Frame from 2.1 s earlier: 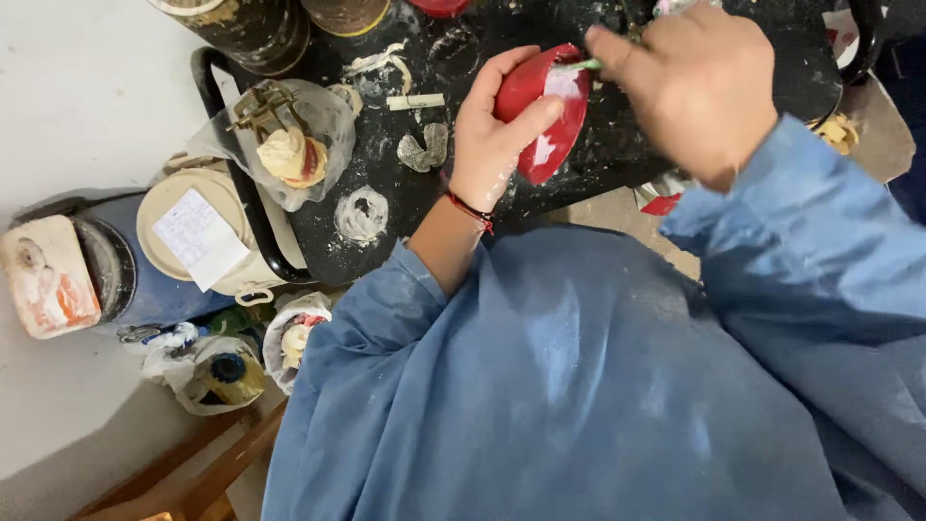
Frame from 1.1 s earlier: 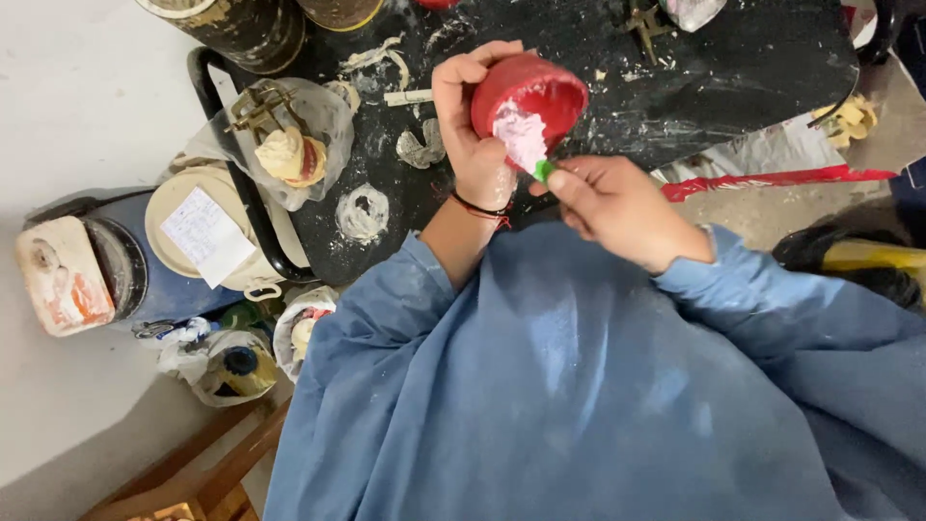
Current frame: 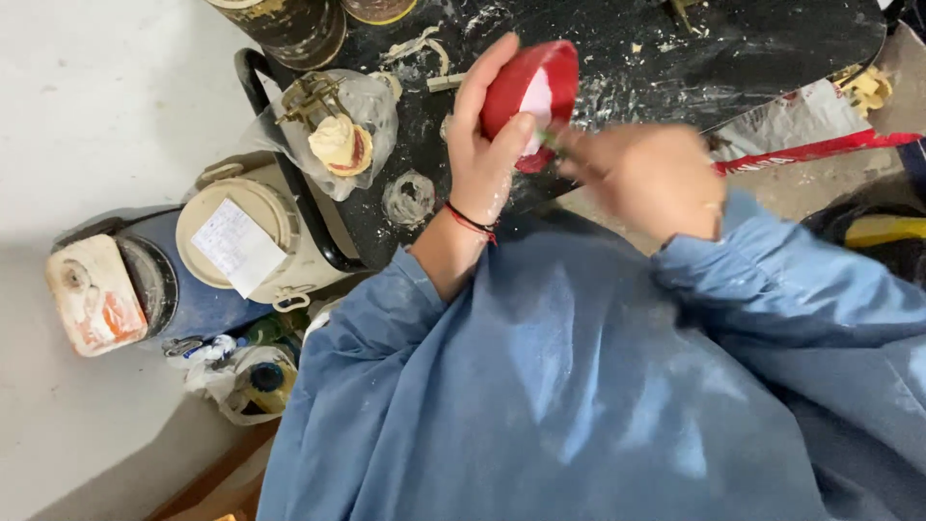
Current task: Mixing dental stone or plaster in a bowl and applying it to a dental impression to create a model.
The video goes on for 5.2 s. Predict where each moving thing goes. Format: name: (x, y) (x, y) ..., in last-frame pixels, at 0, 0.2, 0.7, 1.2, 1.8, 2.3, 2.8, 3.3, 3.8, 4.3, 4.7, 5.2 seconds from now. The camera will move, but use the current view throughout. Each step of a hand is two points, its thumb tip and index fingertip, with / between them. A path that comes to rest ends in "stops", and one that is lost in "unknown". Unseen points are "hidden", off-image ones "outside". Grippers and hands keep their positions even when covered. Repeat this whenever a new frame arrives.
red rubber mixing bowl: (532, 104) (561, 118) (662, 84) (683, 73) (682, 62) (713, 65) (710, 73) (746, 53) (673, 69) (709, 79) (637, 85) (661, 93)
green plastic spatula: (550, 137) (614, 82) (698, 57) (695, 86) (681, 85) (707, 58) (735, 58) (769, 12) (662, 118) (729, 73) (747, 117) (735, 101)
left hand: (530, 122)/(516, 52) (554, 122)/(549, 67) (648, 123)/(637, 21) (691, 72)/(640, 46) (670, 54)/(640, 23) (716, 56)/outside (712, 77)/(710, 2) (716, 117)/outside (665, 72)/(636, 32) (658, 61)/(683, 28) (616, 68)/(612, 35) (655, 74)/(653, 36)
right hand: (570, 162)/(549, 116) (621, 92)/(615, 70) (711, 56)/(696, 38) (714, 108)/(702, 72) (697, 118)/(718, 115) (724, 89)/(765, 90) (750, 68)/(738, 41) (807, 5)/outside (669, 139)/(663, 117) (769, 68)/(772, 73) (769, 129)/(763, 107) (781, 107)/(773, 83)

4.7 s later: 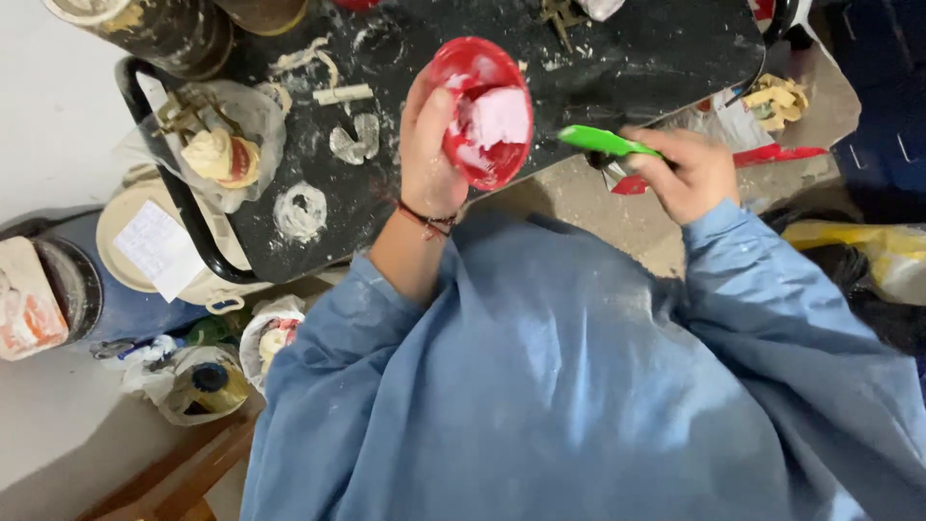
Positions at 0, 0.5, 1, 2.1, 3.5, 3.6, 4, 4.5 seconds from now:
red rubber mixing bowl: (483, 113) (507, 120) (547, 118) (549, 111) (547, 90) (547, 95) (527, 97) (474, 96)
green plastic spatula: (611, 142) (582, 129) (583, 84) (537, 143) (546, 115) (570, 80) (566, 96) (554, 152)
left hand: (454, 97)/(457, 62) (494, 103)/(496, 64) (524, 144)/(529, 45) (494, 90)/(531, 37) (524, 75)/(527, 18) (530, 81)/(531, 22) (515, 83)/(515, 26) (417, 89)/(450, 54)
right hand: (629, 154)/(625, 132) (621, 138)/(615, 113) (614, 85)/(611, 68) (582, 181)/(560, 121) (591, 136)/(593, 117) (603, 139)/(599, 114) (613, 122)/(598, 82) (565, 171)/(538, 178)

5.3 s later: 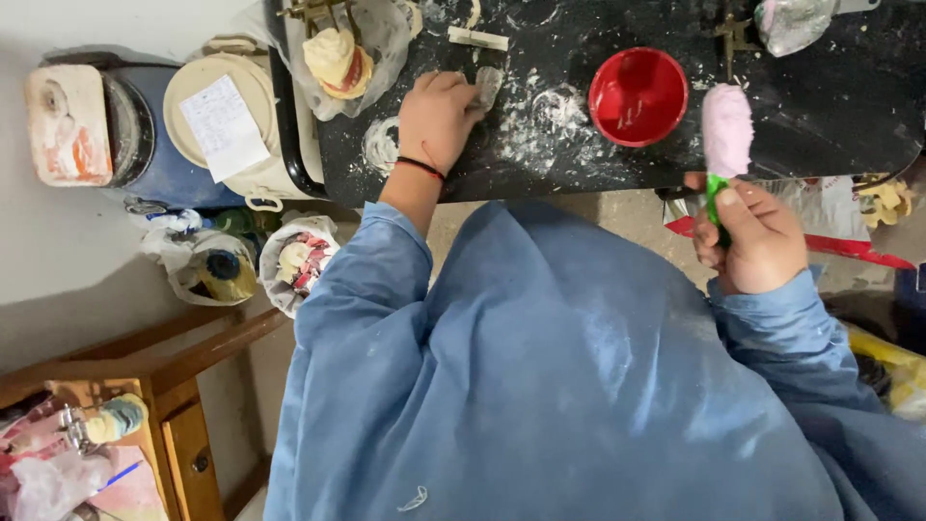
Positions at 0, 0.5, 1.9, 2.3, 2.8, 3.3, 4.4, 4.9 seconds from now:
green plastic spatula: (719, 181) (744, 169) (790, 205) (815, 198) (824, 173) (764, 204) (832, 175) (776, 178)
perforated metal impression tray: (483, 91) (664, 124) (716, 192) (740, 194) (756, 178) (743, 169) (733, 161) (713, 155)
left hand: (482, 113)/(477, 94) (619, 140)/(621, 132) (710, 196)/(694, 214) (697, 214)/(695, 216) (700, 194)/(700, 216) (683, 187)/(684, 206) (681, 179)/(683, 192) (663, 180)/(682, 181)
right hand: (726, 189)/(690, 178) (700, 185)/(704, 180) (739, 208)/(747, 221) (761, 197)/(763, 223) (818, 205)/(867, 147) (743, 221)/(780, 178) (811, 229)/(848, 158) (781, 214)/(812, 169)

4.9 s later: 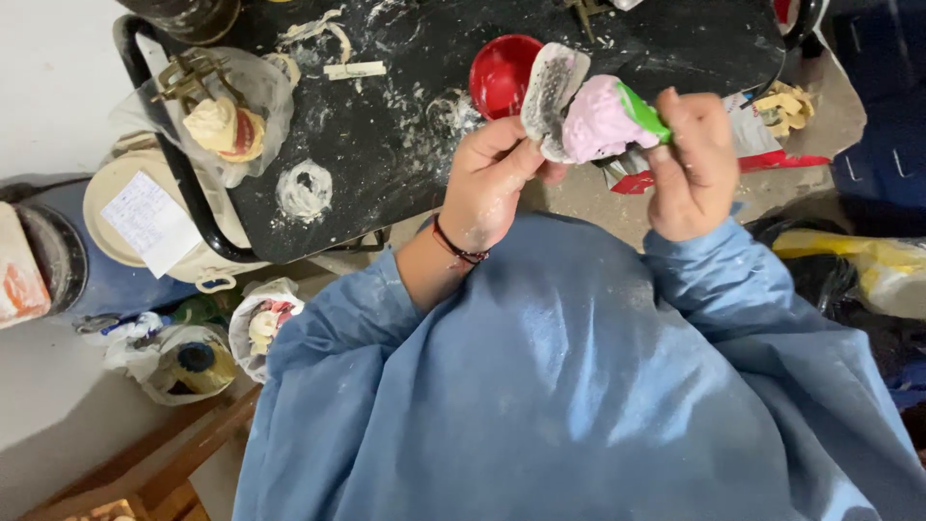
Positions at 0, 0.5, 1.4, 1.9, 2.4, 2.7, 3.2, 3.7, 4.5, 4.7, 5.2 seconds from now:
green plastic spatula: (644, 113) (606, 116) (707, 67) (592, 103) (610, 114) (629, 127) (613, 140) (623, 136) (621, 128) (613, 128) (630, 141)
perforated metal impression tray: (564, 107) (580, 173) (569, 119) (539, 79) (526, 84) (521, 89) (543, 97) (555, 94) (557, 106) (545, 102) (522, 77)
left hand: (543, 143)/(562, 140) (556, 164)/(575, 166) (532, 140)/(527, 164) (516, 113)/(515, 129) (501, 119)/(512, 136) (501, 125)/(511, 124) (514, 118)/(519, 141) (523, 117)/(521, 141) (532, 137)/(539, 144) (515, 133)/(522, 141) (511, 128)/(514, 133)
right hand: (661, 144)/(669, 96) (674, 99)/(635, 76) (723, 103)/(724, 59) (659, 132)/(628, 94) (649, 125)/(646, 92) (659, 156)/(652, 114) (631, 179)/(618, 140) (639, 175)/(631, 134) (633, 164)/(645, 120) (640, 164)/(641, 124) (672, 164)/(663, 132)

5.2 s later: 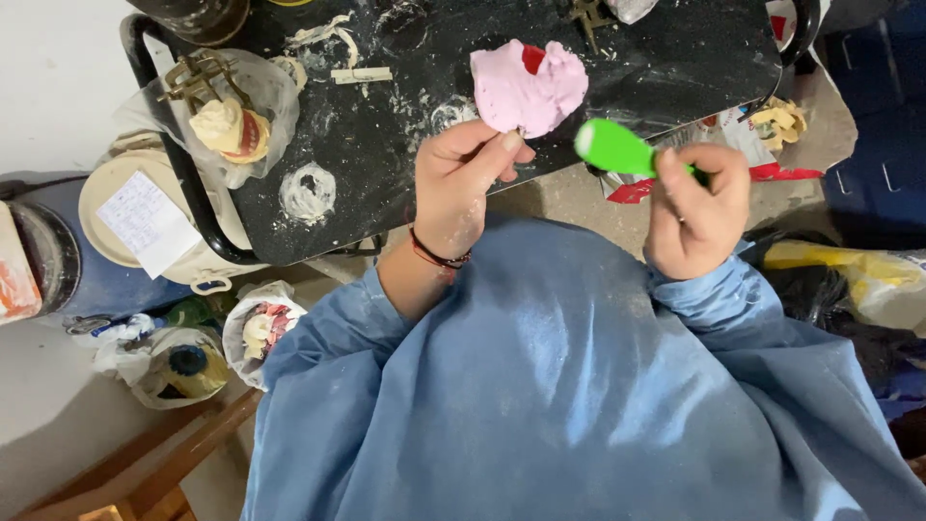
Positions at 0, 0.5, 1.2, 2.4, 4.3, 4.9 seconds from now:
green plastic spatula: (631, 153) (597, 144) (556, 102) (537, 83) stops
perforated metal impression tray: (528, 90) (513, 91) (454, 90) (666, 93) (765, 83) outside
left hand: (516, 139)/(519, 143) (502, 142)/(515, 138) (457, 137)/(454, 134) (609, 165)/(604, 147) unknown
right hand: (671, 176)/(664, 145) (636, 173)/(620, 146) (591, 126)/(578, 109) (694, 94)/(689, 91) (780, 115)/(784, 115) outside

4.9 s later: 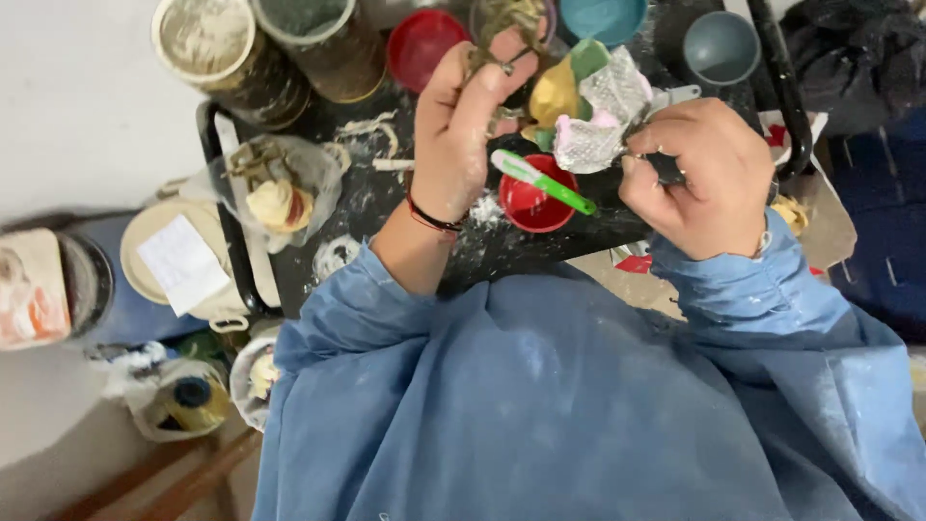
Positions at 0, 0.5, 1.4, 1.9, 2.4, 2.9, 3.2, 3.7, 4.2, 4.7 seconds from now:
perforated metal impression tray: (602, 116) (559, 126) (563, 136) (565, 135) (579, 130) (575, 139) (575, 137) (576, 141) (592, 191) (564, 172)
brass articulator with yellow and green dental cast: (547, 80) (480, 108) (487, 129) (488, 144) (506, 130) (508, 140) (504, 141) (510, 152) (532, 175) (558, 197)
left hand: (498, 73)/(518, 50) (463, 105)/(483, 77) (484, 132)/(502, 94) (488, 142)/(503, 136) (501, 129)/(512, 91) (500, 140)/(517, 123) (496, 140)/(515, 125) (500, 138)/(503, 150) (490, 129)/(508, 81) (492, 126)/(542, 119)
right hand: (636, 146)/(637, 143) (586, 160)/(591, 149) (575, 162)/(585, 118) (580, 147)/(579, 121) (589, 153)/(607, 109) (583, 158)/(603, 122) (587, 158)/(599, 123) (590, 163)/(600, 120) (604, 226)/(679, 187) (602, 239)/(681, 196)

